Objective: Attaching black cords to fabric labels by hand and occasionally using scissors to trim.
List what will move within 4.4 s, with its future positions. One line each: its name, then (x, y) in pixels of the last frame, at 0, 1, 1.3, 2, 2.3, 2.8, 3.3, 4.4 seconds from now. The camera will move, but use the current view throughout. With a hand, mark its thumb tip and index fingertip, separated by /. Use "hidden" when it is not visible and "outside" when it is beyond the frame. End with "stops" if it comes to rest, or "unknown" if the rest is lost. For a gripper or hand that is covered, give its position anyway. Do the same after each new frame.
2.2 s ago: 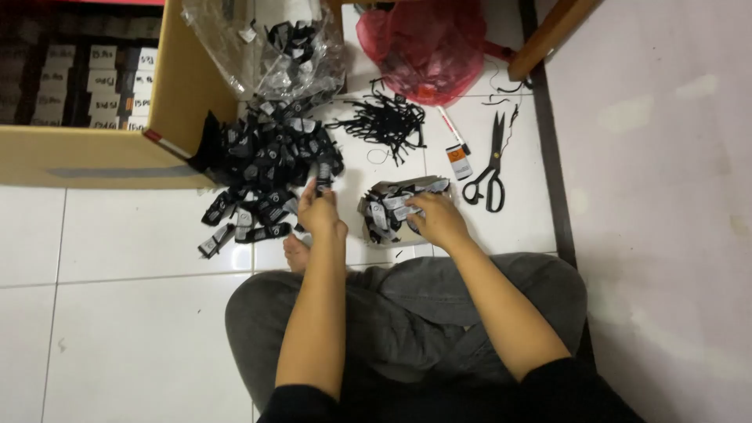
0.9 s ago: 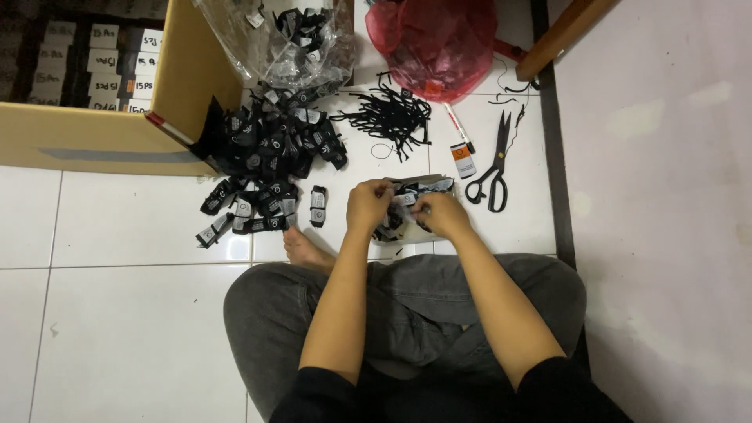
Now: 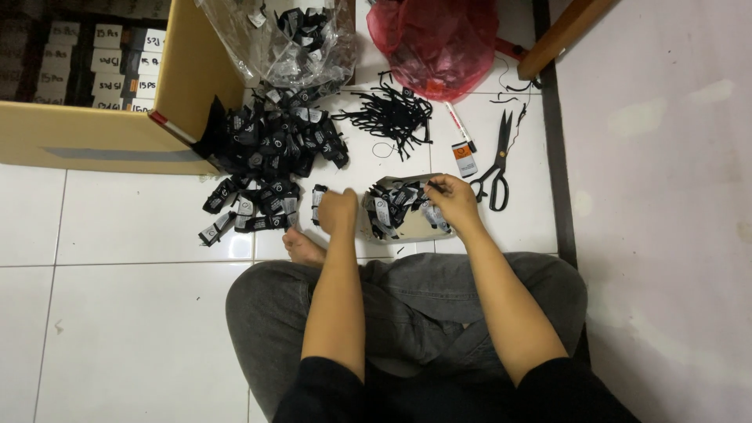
tied bundle of black and grey labels: (318, 206) (294, 204) stops
stack of black fabric labels: (436, 188) (416, 187) (414, 187) (344, 185) (370, 184) (377, 188) (385, 190) (409, 200)
left hand: (346, 196)/(343, 200) (420, 182)/(416, 172) (413, 176)/(404, 171) (343, 177)/(341, 179) (374, 176)/(367, 176) (380, 185)/(374, 186) (386, 189)/(380, 188) (408, 191)/(404, 191)
right hand: (426, 190)/(428, 183) (423, 186)/(427, 180) (417, 187)/(422, 180) (415, 201)/(410, 193) (414, 205)/(411, 201) (405, 204)/(397, 199) (423, 203)/(424, 200) (411, 192)/(412, 188)

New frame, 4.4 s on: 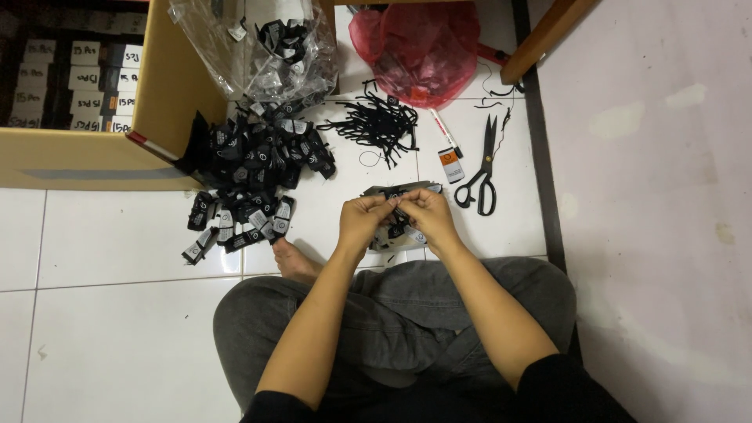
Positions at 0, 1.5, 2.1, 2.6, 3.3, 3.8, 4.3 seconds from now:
stack of black fabric labels: (396, 210) (384, 200) (396, 202) (382, 200) (380, 196) (393, 201) (393, 203)
left hand: (394, 201)/(391, 201) (378, 196)/(376, 195) (395, 201)/(397, 200) (378, 195)/(380, 196) (374, 186)/(375, 186) (390, 197)/(390, 195) (390, 199)/(390, 195)
right hand: (398, 202)/(398, 198) (399, 230)/(399, 220) (397, 197)/(403, 183) (391, 217)/(397, 174) (409, 200)/(412, 197) (397, 200)/(402, 178) (397, 200)/(400, 198)

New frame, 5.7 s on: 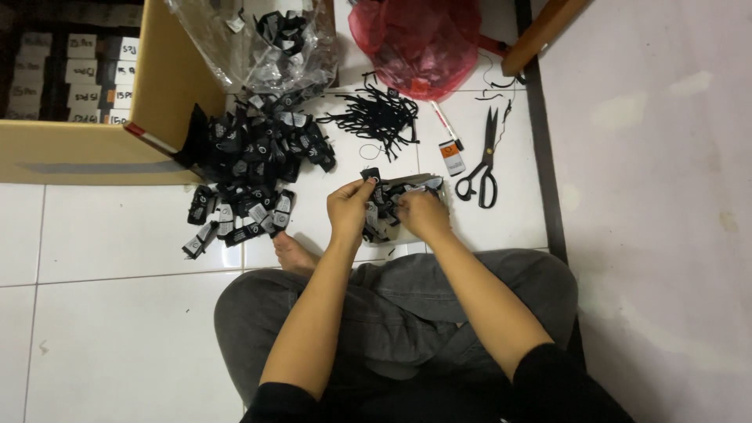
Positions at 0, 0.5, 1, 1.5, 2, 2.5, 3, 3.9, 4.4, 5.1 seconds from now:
stack of black fabric labels: (376, 188) (375, 190) (390, 194) (393, 192) (378, 186) (379, 188) (380, 191) (384, 194) (395, 197) (394, 196)
left hand: (374, 181)/(371, 182) (374, 185)/(370, 185) (386, 190)/(384, 188) (392, 190)/(388, 188) (373, 182)/(375, 182) (372, 185)/(372, 185) (377, 187)/(378, 186) (383, 190)/(382, 190) (394, 198)/(393, 196) (390, 196)/(390, 193)
right hand: (401, 213)/(399, 206) (404, 215)/(406, 206) (396, 191)/(397, 193) (398, 193)/(398, 190) (419, 207)/(415, 203) (423, 219)/(419, 216) (418, 215)/(416, 196) (418, 207)/(421, 192) (410, 184)/(405, 184) (400, 186)/(404, 186)

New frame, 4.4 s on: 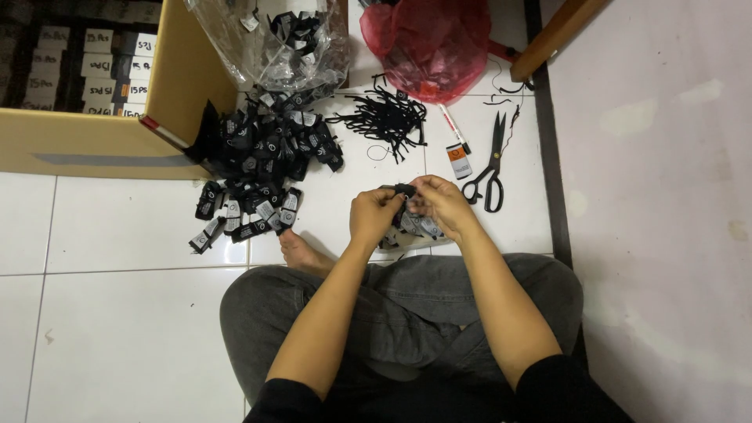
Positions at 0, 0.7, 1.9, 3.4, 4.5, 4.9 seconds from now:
stack of black fabric labels: (402, 197) (401, 197) (388, 190) (398, 192) (382, 190) (386, 187)
left hand: (401, 198)/(399, 196) (396, 196)/(396, 193) (381, 187)/(383, 186) (393, 189)/(392, 189) (378, 185)/(377, 183) (385, 185)/(382, 183)
right hand: (417, 185)/(412, 184) (407, 187)/(410, 186) (407, 223)/(403, 216) (400, 194)/(398, 189) (392, 220)/(396, 206) (412, 231)/(403, 219)

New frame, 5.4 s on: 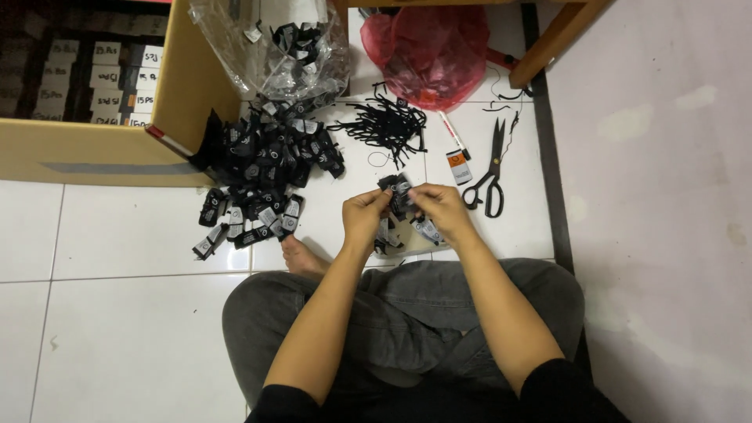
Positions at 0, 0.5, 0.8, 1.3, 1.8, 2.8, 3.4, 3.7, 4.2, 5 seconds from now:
stack of black fabric labels: (396, 195) (400, 200) (401, 201) (382, 192) (383, 191) (396, 199) (396, 197) (398, 199) (381, 196) (379, 194)
left hand: (391, 193)/(388, 192) (396, 198)/(394, 194) (400, 202)/(395, 199) (378, 189)/(378, 187) (380, 188)/(375, 186) (396, 199)/(392, 193) (394, 195)/(389, 190) (394, 195)/(392, 193) (374, 190)/(377, 190) (373, 190)/(376, 190)
right hand: (409, 190)/(406, 192) (404, 197)/(406, 206) (404, 197)/(406, 210) (398, 226)/(397, 215) (413, 203)/(415, 199) (408, 191)/(398, 190) (403, 196)/(402, 184) (402, 200)/(410, 168) (404, 195)/(399, 197) (418, 233)/(419, 223)

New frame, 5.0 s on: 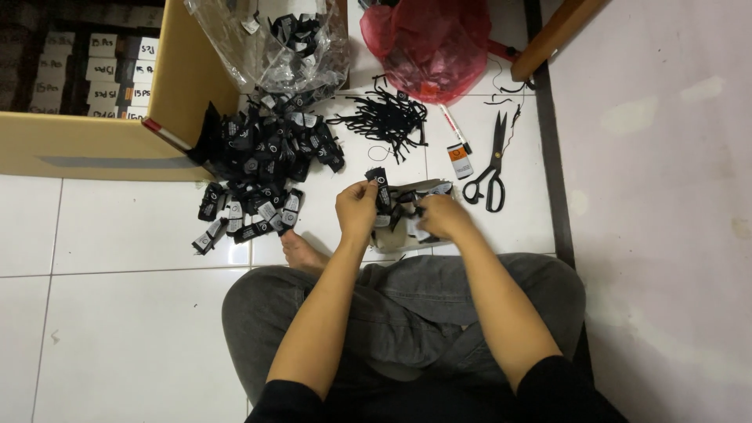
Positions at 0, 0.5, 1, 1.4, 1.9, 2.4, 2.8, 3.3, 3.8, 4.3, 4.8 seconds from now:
stack of black fabric labels: (380, 189) (389, 193) (398, 195) stops
left hand: (373, 185)/(376, 185) (381, 191)/(383, 191) (391, 195)/(391, 194) (391, 196)/(391, 196) (393, 196)/(395, 195) (396, 196)/(399, 195) (396, 195)/(398, 195) (392, 191)/(393, 190) stops
right hand: (419, 228)/(420, 218) (438, 203)/(421, 183) (410, 194)/(413, 176) (404, 195)/(399, 187) (413, 194)/(406, 185) (405, 190)/(404, 186) (404, 194)/(403, 188) (412, 200)/(393, 184) (404, 195)/(405, 185) (399, 193)/(401, 182) (407, 185)/(405, 183)

